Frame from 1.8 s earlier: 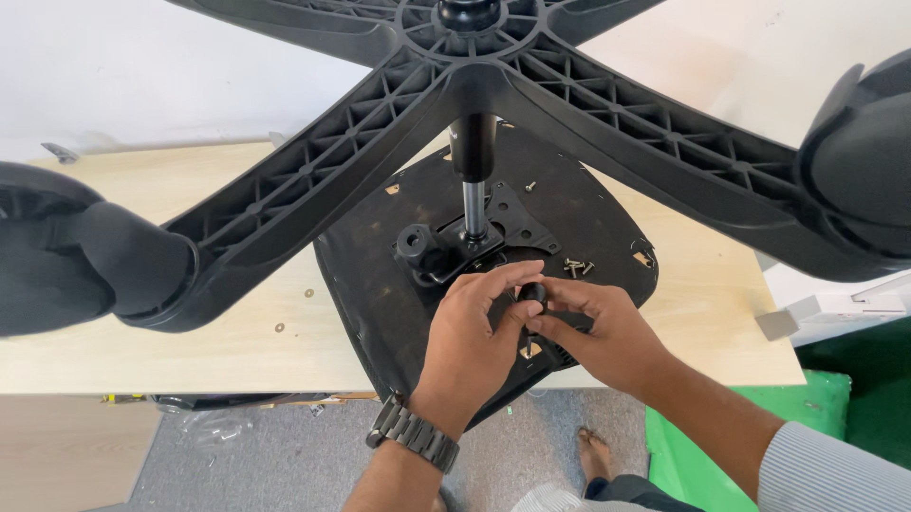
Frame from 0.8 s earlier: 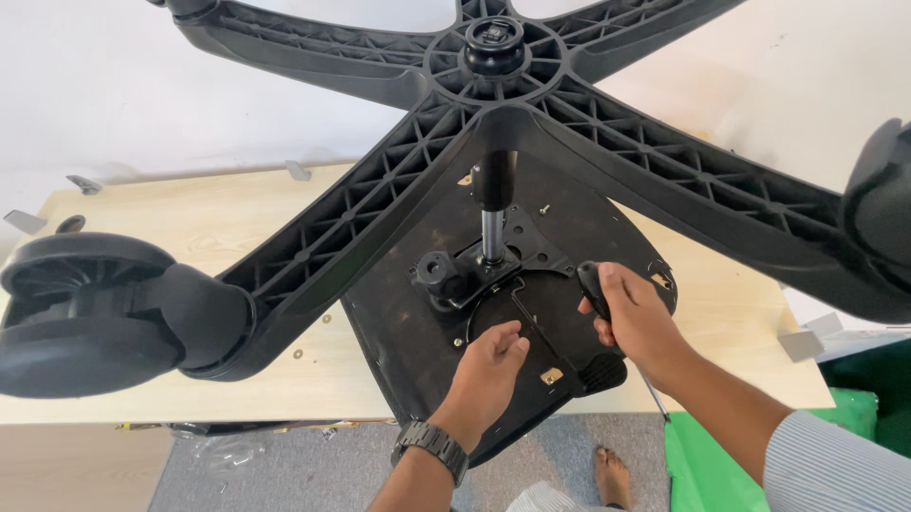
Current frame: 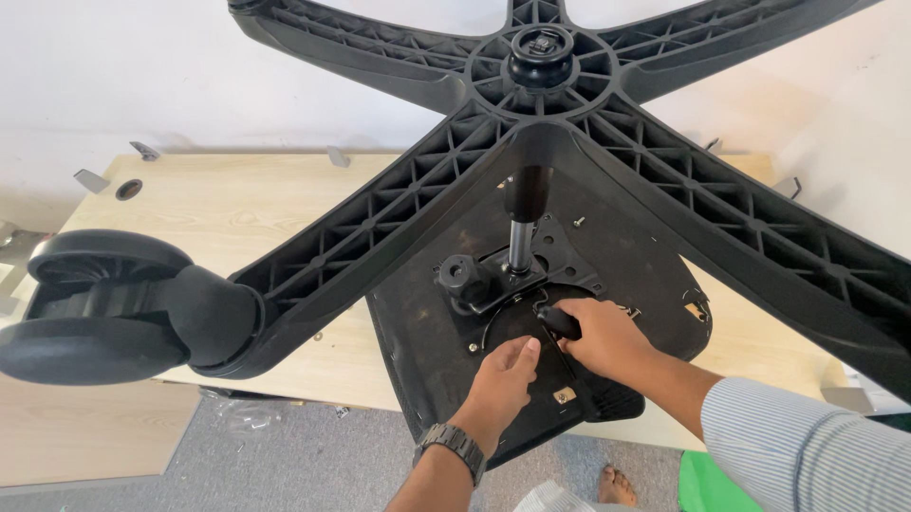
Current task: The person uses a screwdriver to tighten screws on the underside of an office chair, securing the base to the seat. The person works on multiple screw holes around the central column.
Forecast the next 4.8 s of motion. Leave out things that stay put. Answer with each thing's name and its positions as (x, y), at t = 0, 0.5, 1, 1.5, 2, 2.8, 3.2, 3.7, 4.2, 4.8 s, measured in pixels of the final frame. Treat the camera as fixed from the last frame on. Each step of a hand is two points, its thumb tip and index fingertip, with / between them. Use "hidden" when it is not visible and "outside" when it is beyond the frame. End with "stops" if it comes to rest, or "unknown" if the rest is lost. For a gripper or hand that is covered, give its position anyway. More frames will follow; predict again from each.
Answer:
black-handled screwdriver: (567, 326) (569, 323) (671, 374) (701, 382) (701, 370) (733, 373) (742, 384) (769, 390) (791, 406) (849, 362)
five-legged wheeled chair base: (541, 78) (541, 78) (541, 78) (541, 78) (541, 78) (541, 78) (541, 78) (541, 78) (557, 85) (560, 74)
small metal screw: hidden hidden (620, 337) (637, 350) (637, 345) (661, 334) (677, 331) (704, 324) (719, 332) (776, 289)
left hand: (534, 340)/(533, 346) (519, 329)/(520, 331) (555, 332)/(555, 319) (596, 349)/(582, 307) (638, 365)/(612, 339) (642, 340)/(612, 314) (645, 301)/(636, 295) (633, 288)/(627, 274) (692, 265)/(688, 258) (767, 214)/(733, 223)
right hand: (560, 345)/(558, 318) (558, 334)/(562, 326) (627, 336)/(635, 325) (649, 354)/(663, 341) (652, 342)/(658, 326) (673, 334)/(660, 325) (679, 326)/(675, 312) (741, 287)/(708, 297) (752, 305)/(725, 301) (835, 249)/(771, 264)

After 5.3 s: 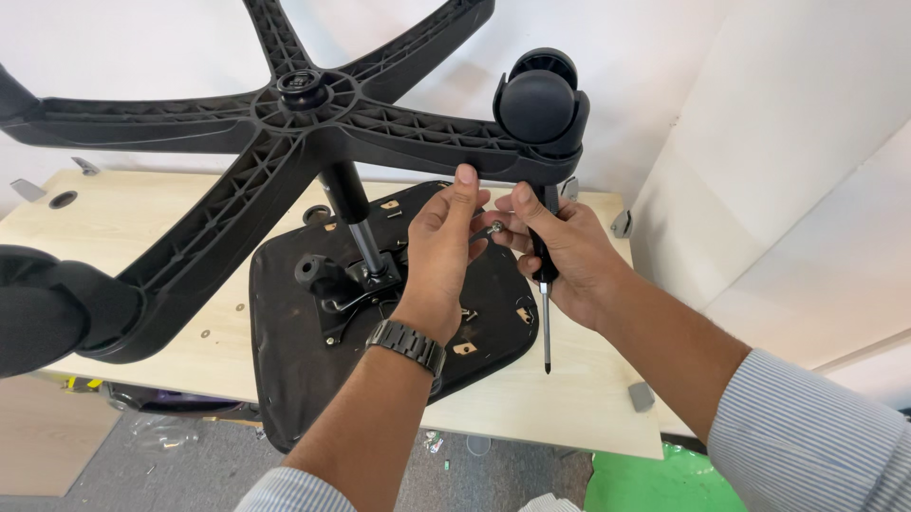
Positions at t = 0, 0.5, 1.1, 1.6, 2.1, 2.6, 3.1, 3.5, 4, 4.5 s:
black-handled screwdriver: (545, 280) (550, 265) (522, 294) (464, 339) (482, 374) (513, 369) (511, 372) (505, 374) (498, 372) (493, 358)
five-legged wheeled chair base: (305, 102) (300, 107) (293, 129) stops
small metal screw: (494, 228) (503, 217) (468, 255) (397, 305) (421, 342) (463, 345) (459, 357) stops
left hand: (464, 171)/(490, 198) (460, 170)/(482, 193) (382, 231)/(414, 235) (327, 272)/(370, 270) (362, 314)/(392, 316) (397, 319)/(404, 319) (432, 359)/(435, 342) (455, 368)/(459, 361) stops
right hand: (521, 184)/(501, 211) (520, 173)/(498, 202) (483, 209)/(473, 233) (413, 264)/(421, 279) (446, 331)/(454, 314) (478, 342)/(484, 328) (470, 360)/(475, 346) (465, 366)/(473, 349) (457, 364)/(465, 353) (456, 328)/(465, 328)

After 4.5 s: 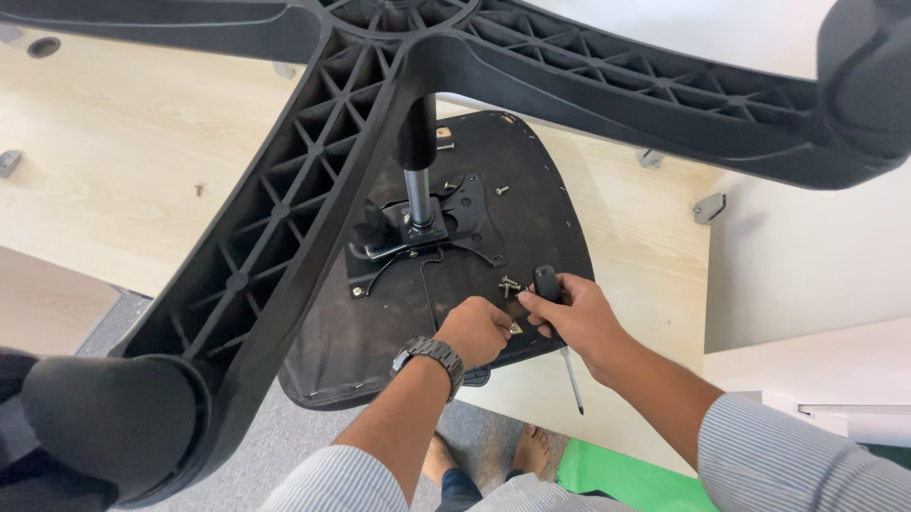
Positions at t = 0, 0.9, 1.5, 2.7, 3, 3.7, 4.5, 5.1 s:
black-handled screwdriver: (559, 337) (569, 292) (574, 304) (569, 321) (552, 330) (554, 325) (566, 308) (567, 311)
small metal screw: (511, 329) (516, 325) (521, 328) (531, 343) stops
left hand: (501, 335)/(511, 326) (503, 330)/(510, 321) (501, 333)/(514, 320) (498, 317)/(505, 293) (488, 306)/(493, 277) (583, 321)/(550, 313) (581, 306)/(565, 284) (530, 365)/(519, 333)
right hand: (522, 297)/(529, 297) (556, 293)/(560, 274) (558, 313)/(562, 288) (571, 318)/(554, 278) (544, 337)/(533, 294) (549, 328)/(544, 289) (563, 312)/(554, 265) (555, 332)/(556, 283)

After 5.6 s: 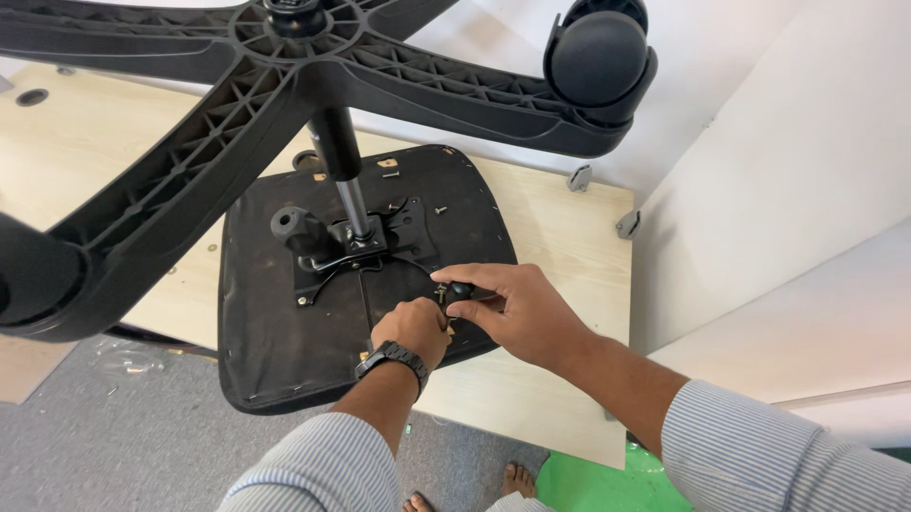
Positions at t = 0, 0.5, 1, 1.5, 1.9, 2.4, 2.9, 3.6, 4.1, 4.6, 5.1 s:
left hand: (447, 338)/(441, 334) (449, 332)/(444, 328) (447, 331)/(434, 338) (444, 328)/(433, 334) (437, 334)/(440, 332) (446, 332)/(429, 337) (435, 338)/(442, 327) (477, 281)/(450, 261) (462, 285)/(455, 256) (469, 285)/(462, 263) (463, 279)/(453, 254)
right hand: (450, 313)/(434, 275) (448, 301)/(437, 266) (455, 303)/(433, 267) (451, 300)/(439, 281) (453, 301)/(434, 275) (457, 304)/(422, 281) (457, 299)/(435, 268) (456, 295)/(466, 242) (457, 301)/(455, 237) (449, 309)/(441, 244) (451, 294)/(450, 246)

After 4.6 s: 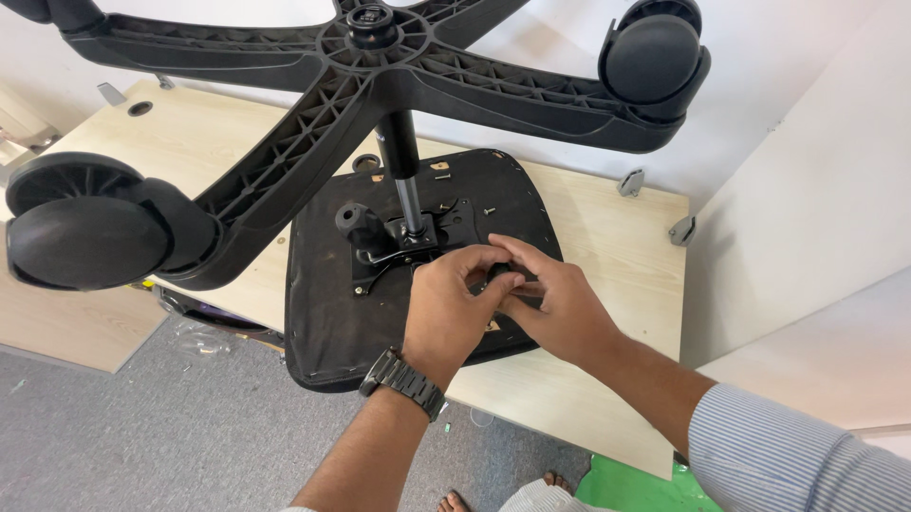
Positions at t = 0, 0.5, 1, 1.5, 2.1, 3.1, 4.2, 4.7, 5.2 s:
left hand: (519, 277)/(512, 256) (514, 270)/(504, 247) (483, 345)/(477, 316) (490, 345)/(491, 328) (490, 330)/(483, 324) (483, 325)/(492, 320) (511, 263)/(488, 230) (522, 275)/(499, 233) (511, 265)/(515, 242)
right hand: (498, 300)/(492, 238) (500, 286)/(500, 240) (511, 298)/(485, 261) (515, 300)/(488, 251) (499, 306)/(483, 265) (506, 295)/(497, 263) (498, 284)/(495, 228) (503, 284)/(501, 241) (509, 282)/(511, 222)

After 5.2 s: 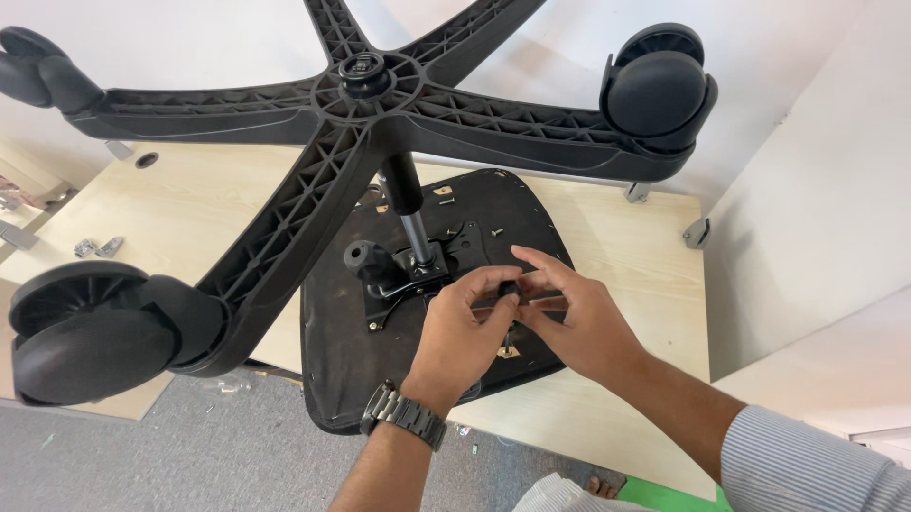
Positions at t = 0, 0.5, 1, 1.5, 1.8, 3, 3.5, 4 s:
left hand: (518, 298)/(520, 272) (515, 301)/(512, 252) (530, 306)/(518, 292) (531, 309)/(516, 280) (527, 308)/(533, 286) (522, 310)/(510, 287) (521, 306)/(503, 287) (509, 290)/(519, 268)
right hand: (517, 313)/(514, 251) (510, 312)/(510, 249) (510, 326)/(511, 265) (513, 324)/(516, 260) (518, 328)/(519, 265) (511, 330)/(492, 263) (502, 331)/(500, 259) (495, 324)/(508, 258)

